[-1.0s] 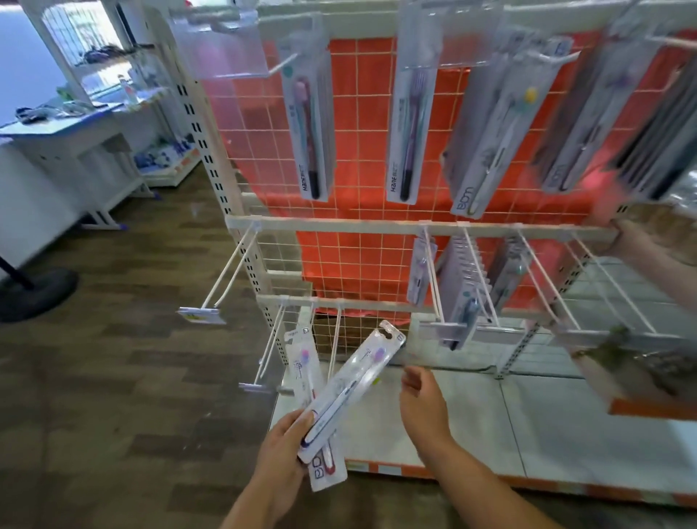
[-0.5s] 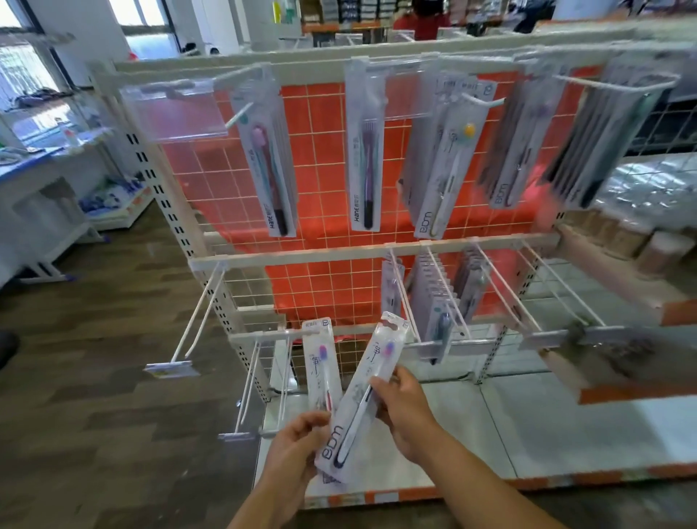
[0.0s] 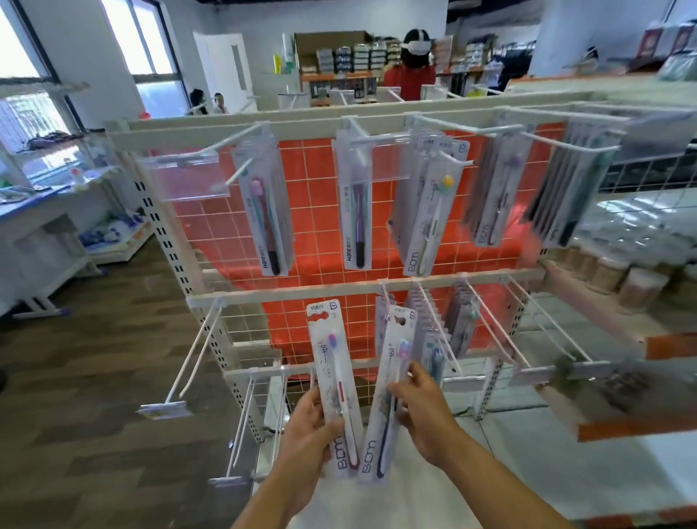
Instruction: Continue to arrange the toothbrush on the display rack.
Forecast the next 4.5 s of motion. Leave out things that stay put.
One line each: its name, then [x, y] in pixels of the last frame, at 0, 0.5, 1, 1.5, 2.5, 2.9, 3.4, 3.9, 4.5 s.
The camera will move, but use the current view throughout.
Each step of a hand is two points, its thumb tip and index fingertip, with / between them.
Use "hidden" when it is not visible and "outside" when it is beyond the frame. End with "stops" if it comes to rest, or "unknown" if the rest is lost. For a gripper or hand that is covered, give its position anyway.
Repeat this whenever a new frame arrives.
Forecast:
packaged toothbrush with red and white handle: [335, 387] [355, 349] [435, 333] [516, 271] [521, 239] [511, 233] [496, 219] [523, 231] [510, 230]
packaged toothbrush with purple and white handle: [388, 393] [394, 365] [481, 357] [571, 300] [559, 282] [564, 279] [556, 278] [550, 289] [548, 288]
left hand: [347, 423]/[339, 389] [365, 374]/[366, 354] [446, 342]/[456, 338] [539, 283]/[549, 274] [545, 235]/[556, 234] [536, 226]/[546, 226] [518, 211]/[526, 215] [546, 241]/[561, 233] [537, 222]/[546, 222]
right hand: [388, 385]/[384, 363] [388, 361]/[384, 338] [474, 349]/[469, 329] [567, 292]/[564, 278] [557, 274]/[553, 261] [561, 271]/[558, 259] [551, 268]/[549, 259] [545, 283]/[543, 270] [545, 280]/[543, 271]

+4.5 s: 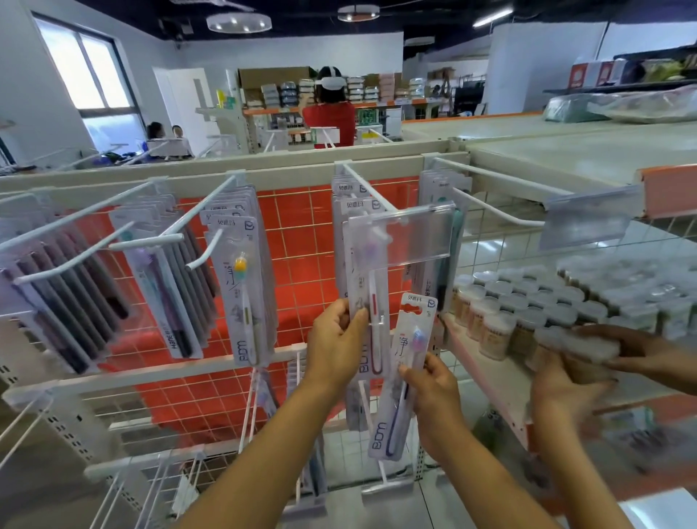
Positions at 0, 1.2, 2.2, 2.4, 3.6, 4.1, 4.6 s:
packaged toothbrush with red and white handle: [369, 299] [362, 254] stops
packaged toothbrush with purple and white handle: [402, 376] [354, 377] outside outside outside outside [260, 525]
left hand: [367, 304]/[376, 304] [325, 361]/[347, 364] outside outside outside outside [245, 518]/[254, 513]
right hand: [400, 365]/[397, 353] [361, 362]/[346, 354] outside outside/[341, 519] outside outside [285, 524]/[277, 518]

